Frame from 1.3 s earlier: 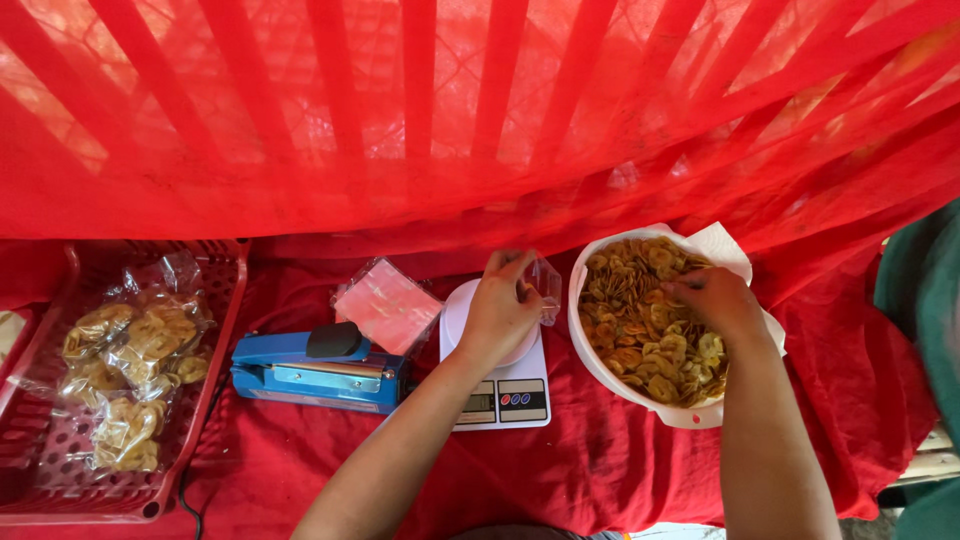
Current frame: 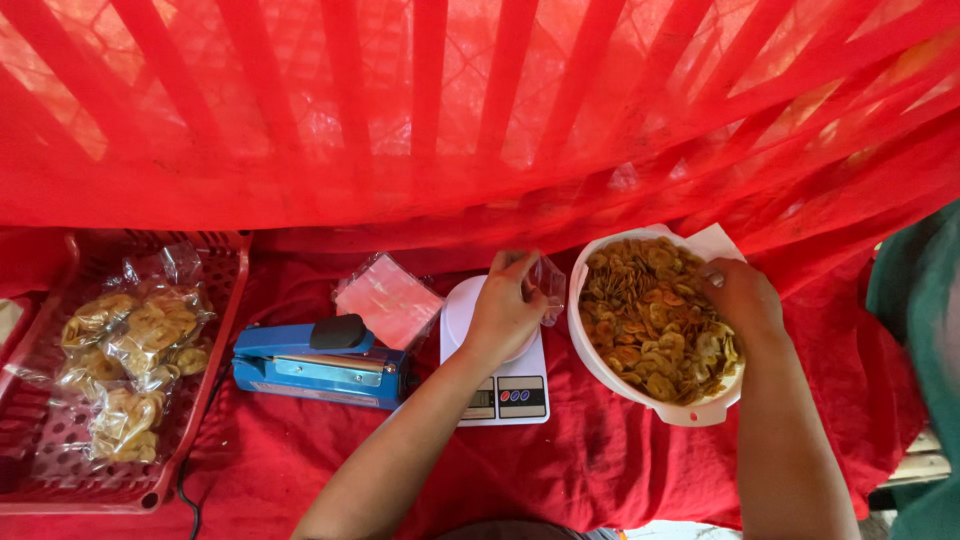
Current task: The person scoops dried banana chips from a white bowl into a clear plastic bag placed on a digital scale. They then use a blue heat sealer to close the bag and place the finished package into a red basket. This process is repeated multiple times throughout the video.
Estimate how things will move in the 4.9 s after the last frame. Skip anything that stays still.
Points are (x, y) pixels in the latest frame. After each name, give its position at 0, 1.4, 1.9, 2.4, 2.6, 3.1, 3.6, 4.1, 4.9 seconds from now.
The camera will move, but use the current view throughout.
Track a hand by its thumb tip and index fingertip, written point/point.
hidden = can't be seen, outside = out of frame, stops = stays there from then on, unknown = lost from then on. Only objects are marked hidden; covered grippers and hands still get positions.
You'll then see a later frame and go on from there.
small clear plastic bag: (547, 288) (543, 290) (552, 292) (534, 281) (534, 282) (548, 290) (525, 273) (528, 282) (542, 291)
dried banana chip: hidden hidden hidden hidden hidden (553, 269) (521, 278) (524, 288) hidden
left hand: (535, 293)/(537, 251) (531, 296)/(533, 254) (548, 300)/(548, 259) (524, 290)/(522, 249) (527, 293)/(525, 249) (543, 296)/(543, 256) (520, 283)/(515, 243) (523, 292)/(519, 248) (537, 299)/(539, 267)
right hand: (700, 281)/(704, 272) (661, 297)/(661, 285) (571, 276)/(569, 260) (645, 297)/(648, 282) (654, 280)/(659, 273) (558, 262)/(560, 249) (676, 288)/(676, 279) (677, 284)/(678, 278) (562, 262)/(566, 249)

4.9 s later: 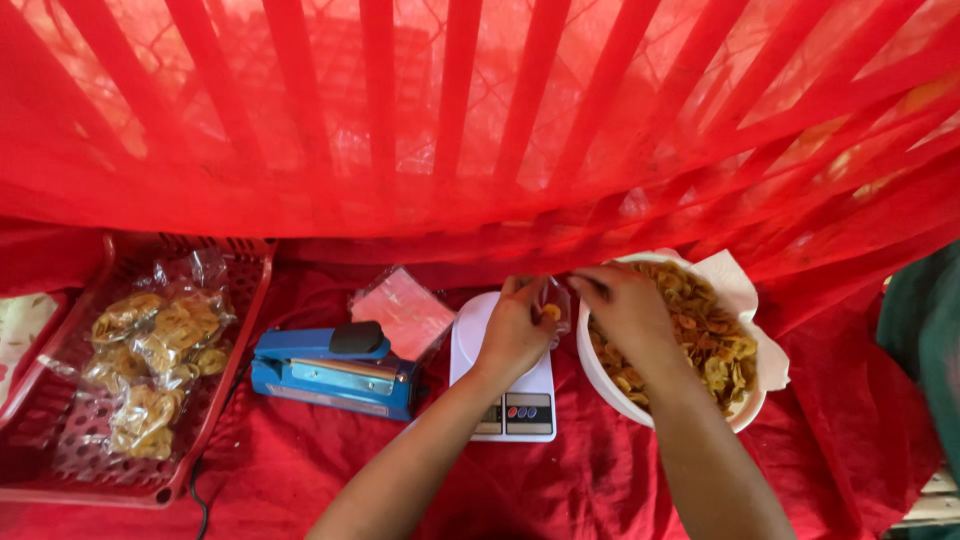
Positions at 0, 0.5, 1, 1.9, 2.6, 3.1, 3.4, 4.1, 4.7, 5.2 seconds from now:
small clear plastic bag: (554, 307) (545, 299) (552, 298) (548, 286) (550, 297) (561, 298) (542, 291) (546, 293) stops
left hand: (549, 314)/(552, 284) (543, 308)/(539, 268) (550, 309)/(544, 268) (548, 290)/(541, 252) (547, 300)/(542, 264) (557, 306)/(554, 267) (541, 295)/(535, 260) (542, 301)/(538, 262) stops
right hand: (574, 280)/(578, 268) (671, 290)/(668, 271) (650, 263)/(647, 255) (670, 300)/(681, 292) (662, 305)/(664, 295) (575, 277)/(576, 259) (662, 267)/(663, 258) (671, 285)/(678, 284) (653, 301)/(657, 291) (587, 278)/(588, 269)

